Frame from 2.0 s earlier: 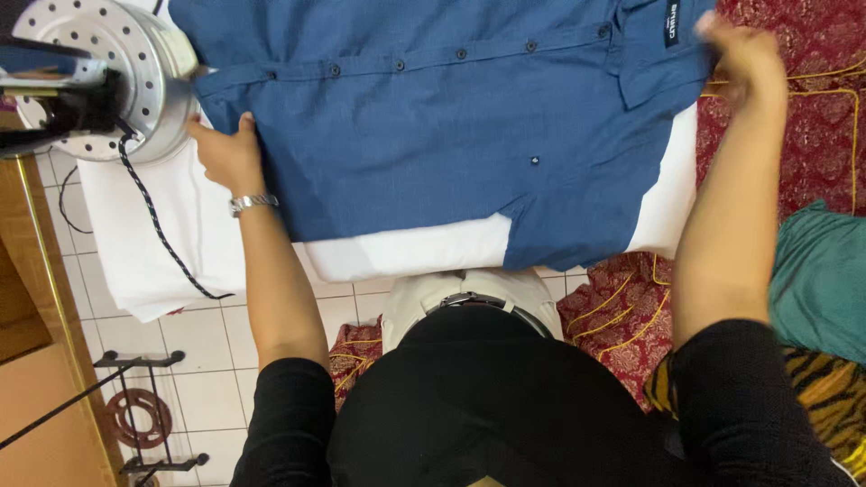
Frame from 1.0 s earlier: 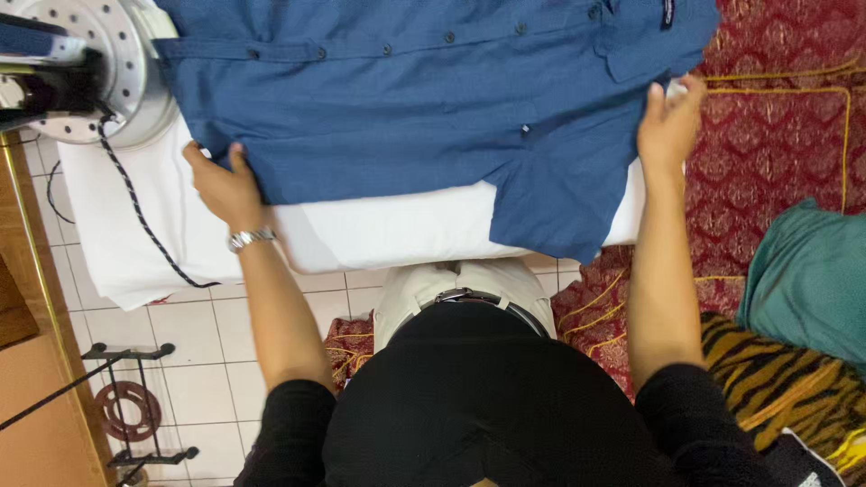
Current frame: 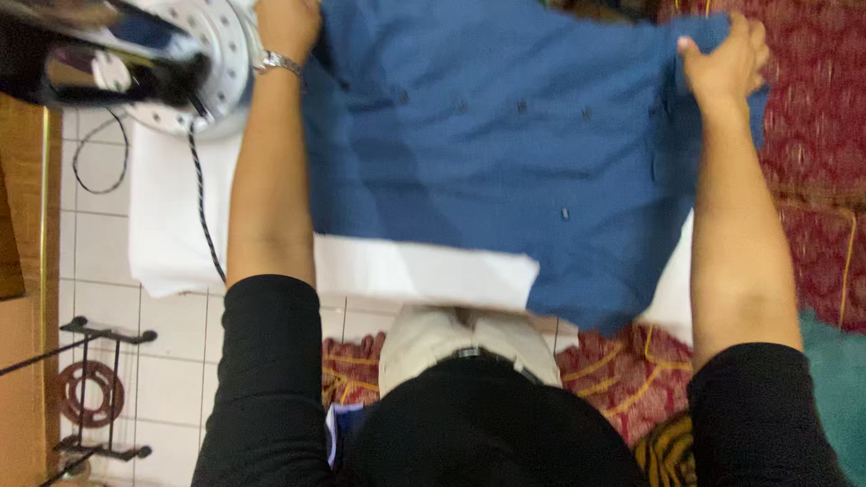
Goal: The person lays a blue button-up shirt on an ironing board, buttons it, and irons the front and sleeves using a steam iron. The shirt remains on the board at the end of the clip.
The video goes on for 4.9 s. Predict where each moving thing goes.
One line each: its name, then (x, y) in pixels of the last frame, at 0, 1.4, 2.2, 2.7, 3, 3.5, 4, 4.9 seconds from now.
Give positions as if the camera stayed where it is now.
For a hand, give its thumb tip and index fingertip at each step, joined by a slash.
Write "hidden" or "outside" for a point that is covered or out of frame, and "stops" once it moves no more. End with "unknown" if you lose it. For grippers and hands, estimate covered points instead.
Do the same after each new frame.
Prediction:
blue button-up shirt: (501, 135) (489, 108) (472, 118) (455, 133) (473, 122) (465, 125) (481, 122) (470, 129)
left hand: outside (353, 86)/(332, 43) (279, 190)/(245, 177) (458, 253)/(470, 233) (528, 224)/(517, 219) (606, 186)/(632, 147) (576, 321)/(614, 298) (270, 137)/(228, 127)
right hand: (690, 43)/(733, 16) (578, 115)/(600, 73) (589, 185)/(608, 155) (607, 271)/(623, 273) (645, 241)/(675, 245) (673, 187)/(691, 192) (708, 151)/(720, 156) (435, 193)/(445, 145)

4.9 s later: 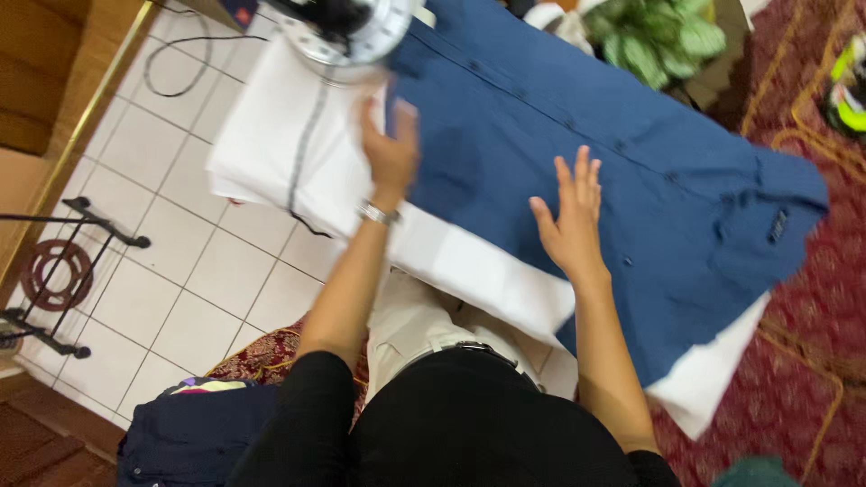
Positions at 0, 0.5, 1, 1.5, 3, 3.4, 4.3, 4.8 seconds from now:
blue button-up shirt: (582, 176) (582, 176) (582, 176) (582, 176) (582, 176) (567, 144) (568, 153) (576, 150)
black and chrome clothes iron: (325, 14) outside outside (582, 131) (557, 167) (582, 194) (665, 238) (673, 247)
left hand: (411, 107)/(380, 87) (308, 32)/(306, 14) outside/(284, 11) (561, 138)/(551, 132) (548, 161)/(525, 154) (593, 179)/(585, 172) (689, 233)/(670, 215) (696, 242)/(671, 227)
right hand: (539, 201)/(564, 160) (316, 96)/(318, 40) (403, 119)/(398, 85) (659, 181)/(680, 160) (704, 271)/(740, 284) (651, 308)/(660, 332) (659, 327)/(641, 343) (655, 329)/(638, 345)

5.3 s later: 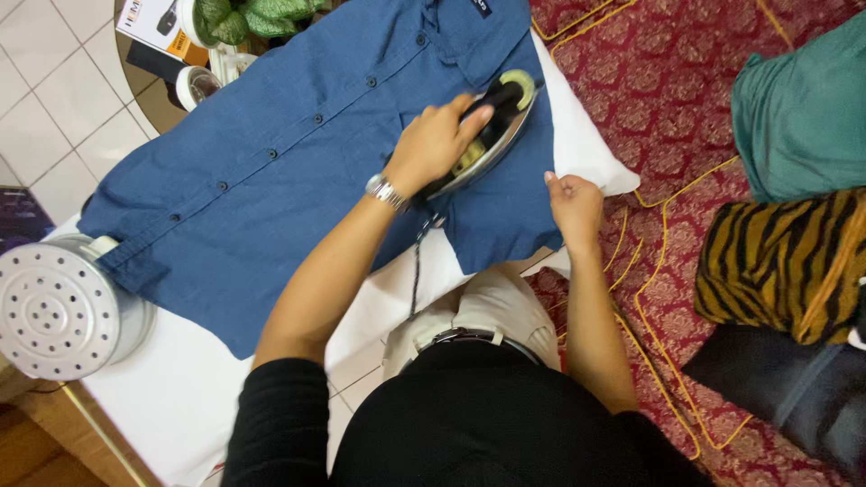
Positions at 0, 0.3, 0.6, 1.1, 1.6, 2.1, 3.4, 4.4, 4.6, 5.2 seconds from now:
blue button-up shirt: (336, 162) (344, 167) (340, 159) (345, 161) (347, 153) (347, 153) (369, 150) stops
black and chrome clothes iron: (480, 135) (497, 119) (494, 113) (484, 123) (456, 149) (465, 160) (502, 129) (499, 115) stops
left hand: (488, 111)/(477, 104) (509, 92)/(495, 82) (508, 86)/(494, 79) (495, 98)/(480, 93) (463, 128)/(450, 119) (464, 143)/(457, 132) (248, 255)/(240, 263) (147, 317)/(114, 357) (162, 290)/(67, 318) (164, 274)/(103, 293)
right hand: (549, 174)/(555, 197) (552, 144)/(568, 155) (541, 137)/(561, 143) (554, 135)/(560, 149) (560, 143)/(562, 156) (563, 145)/(577, 115) (508, 104)/(558, 76) (502, 105)/(556, 58) stops

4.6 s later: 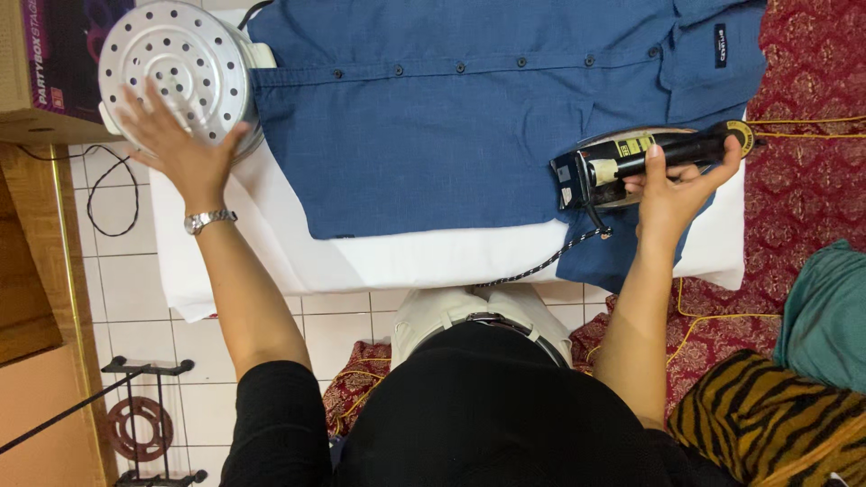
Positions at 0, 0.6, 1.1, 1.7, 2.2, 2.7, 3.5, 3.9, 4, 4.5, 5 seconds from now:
blue button-up shirt: (501, 111) (501, 111) (501, 111) (501, 111) (501, 111) (501, 111) (501, 111) (505, 124) (500, 122) (493, 126) (483, 119)
black and chrome clothes iron: (639, 162) (642, 162) (640, 163) (667, 166) (589, 176) (457, 159) (521, 126) (588, 110) (580, 111) (623, 106) (577, 107)
perforated metal steamer pot: (175, 76) (171, 80) (195, 88) stops
left hand: (235, 123)/(138, 93) (249, 110)/(183, 91) (322, 141)/(278, 111) (609, 179)/(613, 137) (629, 163)/(616, 138) (467, 149)/(457, 130) (554, 112)/(521, 107) (623, 94)/(584, 87) (611, 96)/(574, 90) (666, 91)/(627, 83) (619, 93)/(583, 86)
right hand: (652, 154)/(729, 142) (653, 154)/(731, 144) (657, 151)/(739, 142) (713, 171)/(741, 153) (689, 219)/(705, 223) (579, 154)/(591, 158) (683, 188)/(722, 172) (691, 99)/(709, 78) (693, 91)/(705, 85) (707, 99)/(726, 91) (719, 101)/(753, 88)

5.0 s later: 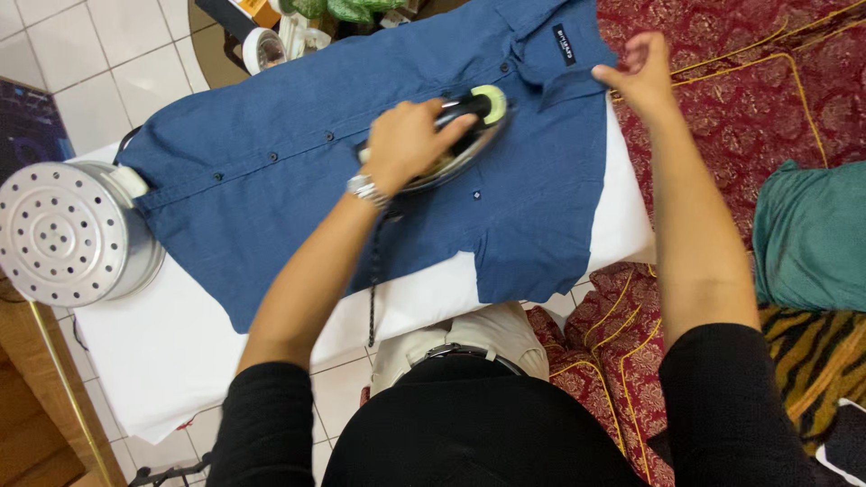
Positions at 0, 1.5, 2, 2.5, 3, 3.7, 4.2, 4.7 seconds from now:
black and chrome clothes iron: (444, 141) (469, 175) (524, 173) (528, 182) (521, 193) (530, 207) (547, 207) (551, 215)
left hand: (471, 120)/(445, 118) (480, 158)/(482, 137) (545, 155)/(533, 142) (549, 164)/(536, 154) (543, 172)/(536, 158) (563, 195)/(541, 181) (585, 198)/(564, 184) (590, 211)/(562, 199)
right hand: (595, 79)/(621, 59) (586, 206)/(591, 219) (576, 214)/(582, 235) (579, 216)/(582, 236) (559, 255)/(582, 276) (567, 281)/(566, 283) (562, 287)/(562, 283) (562, 289)/(557, 281)

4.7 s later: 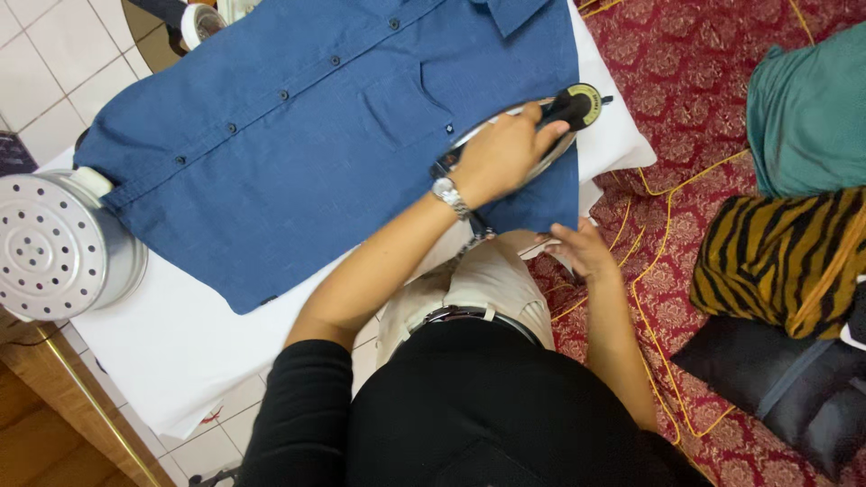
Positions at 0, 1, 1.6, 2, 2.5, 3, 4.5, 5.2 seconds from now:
black and chrome clothes iron: (525, 141) (507, 182) (509, 198) (517, 200) (530, 206) (533, 202) (408, 141) (533, 152)
left hand: (562, 126)/(534, 123) (537, 178)/(519, 165) (545, 207)/(521, 192) (554, 211)/(532, 195) (566, 215)/(540, 199) (572, 216)/(547, 197) (386, 127)/(395, 113) (546, 145)/(539, 111)
right hand: (555, 225)/(549, 219) (570, 223)/(559, 237) (575, 230)/(570, 241) (576, 232)/(570, 243) (587, 232)/(577, 242) (683, 251)/(678, 248) (473, 240)/(476, 229) (555, 226)/(556, 217)

